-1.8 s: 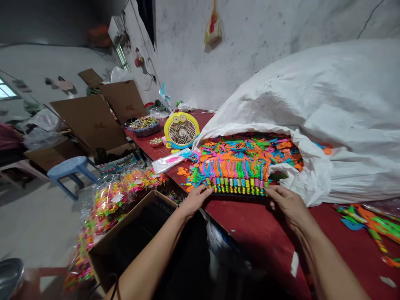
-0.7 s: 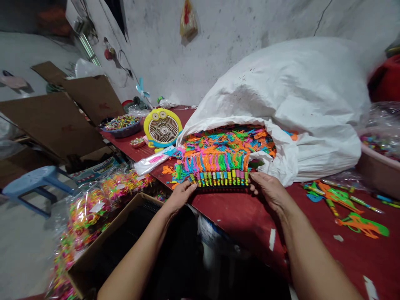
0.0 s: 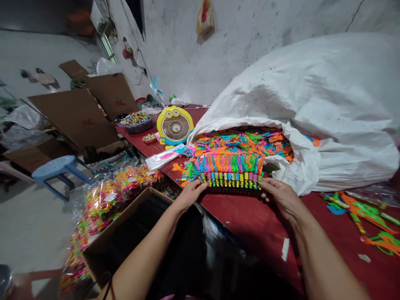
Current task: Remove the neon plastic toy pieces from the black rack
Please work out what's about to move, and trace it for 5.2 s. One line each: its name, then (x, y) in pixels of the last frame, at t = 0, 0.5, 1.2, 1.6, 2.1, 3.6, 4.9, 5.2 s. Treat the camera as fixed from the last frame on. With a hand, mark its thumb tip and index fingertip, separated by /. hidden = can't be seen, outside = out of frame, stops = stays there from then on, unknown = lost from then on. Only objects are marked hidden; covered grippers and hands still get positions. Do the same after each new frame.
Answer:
left hand: (209, 184)/(207, 189) (209, 183)/(209, 185) (199, 183)/(202, 183) (199, 187)/(201, 192) (200, 188)/(198, 195) (207, 187)/(207, 187) (206, 196)/(204, 199) (200, 205)/(200, 207)

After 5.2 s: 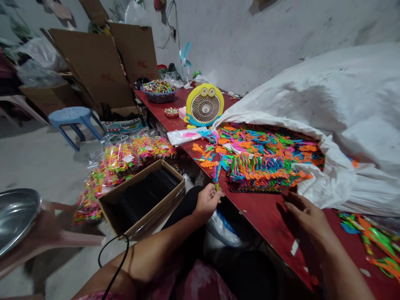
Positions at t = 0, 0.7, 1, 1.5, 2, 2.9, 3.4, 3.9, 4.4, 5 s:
black rack loaded with neon toy pieces: (262, 176) (262, 176) (262, 176) (262, 177) (280, 194) (278, 194) (284, 196) (302, 209) (315, 213) (320, 215)
pink and blue plastic toy piece: (218, 172) (248, 218) (281, 215) (300, 219) (306, 223) (317, 232) (332, 229) hidden hidden hidden
left hand: (223, 190)/(221, 192) (237, 236)/(244, 232) (225, 193)/(225, 187) (227, 179)/(234, 173) (245, 206)/(252, 199) (251, 209)/(248, 207) (255, 213)/(254, 212) (272, 244)/(282, 239) (284, 243)/(292, 245) (326, 229)/(345, 223)
right hand: (283, 200)/(284, 192) (238, 229)/(238, 222) (266, 220)/(266, 222) (280, 220)/(282, 226) (287, 221)/(290, 223) (294, 233)/(293, 233) (313, 228)/(325, 229) unknown

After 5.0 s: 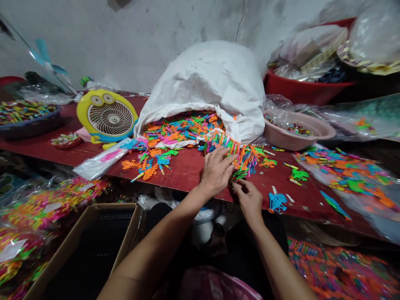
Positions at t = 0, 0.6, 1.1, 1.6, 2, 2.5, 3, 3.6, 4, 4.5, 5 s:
black rack loaded with neon toy pieces: (233, 158) (232, 155) (229, 159) (229, 159) (228, 160) (226, 164) (223, 162) (212, 163) stops
left hand: (233, 167)/(238, 157) (242, 173)/(244, 163) (225, 185)/(224, 176) (225, 181)/(222, 179) (224, 184)/(222, 180) (216, 189)/(212, 171) (217, 191)/(207, 168) (203, 185)/(204, 178) (200, 187)/(201, 180) (199, 187)/(201, 179) (202, 189)/(202, 182)
right hand: (234, 183)/(234, 181) (234, 181)/(232, 182) (232, 182)/(232, 185) (229, 185)/(229, 186) (229, 186)/(228, 186) (220, 191)/(220, 191) (222, 195)/(217, 188) (229, 189)/(240, 172) (211, 185)/(224, 160) (209, 182)/(222, 158) (226, 193)/(230, 176)

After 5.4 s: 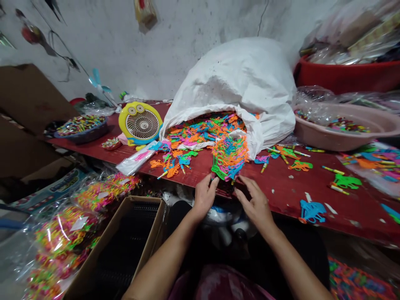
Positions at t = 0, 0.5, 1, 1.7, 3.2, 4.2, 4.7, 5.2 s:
black rack loaded with neon toy pieces: (229, 160) (226, 157) (223, 155) (221, 158) (219, 159) (226, 158) (227, 153) (225, 155)
pink and blue plastic toy piece: (262, 160) (262, 160) (262, 160) (260, 161) (237, 165) (229, 167) (232, 156) hidden
left hand: (218, 178)/(221, 178) (218, 175)/(219, 174) (210, 170)/(212, 171) (217, 184)/(213, 177) (222, 182)/(219, 177) (228, 184)/(223, 180) (228, 178)/(223, 174) unknown
right hand: (237, 189)/(237, 176) (235, 185)/(234, 170) (258, 170)/(262, 172) (261, 169)/(266, 172) (229, 175)/(233, 176) (225, 180)/(231, 184) (229, 174)/(232, 171) (227, 171)/(233, 177)

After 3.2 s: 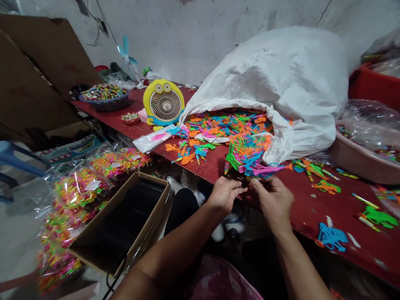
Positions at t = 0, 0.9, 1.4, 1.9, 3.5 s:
black rack loaded with neon toy pieces: (246, 159) (253, 160) (258, 155) (253, 156) (254, 155)
pink and blue plastic toy piece: (265, 170) (254, 170) (262, 160) hidden hidden
right hand: (253, 178)/(255, 180) (246, 182)/(251, 188) (255, 178)/(256, 175) (252, 173)/(257, 182) (259, 170)/(259, 177)

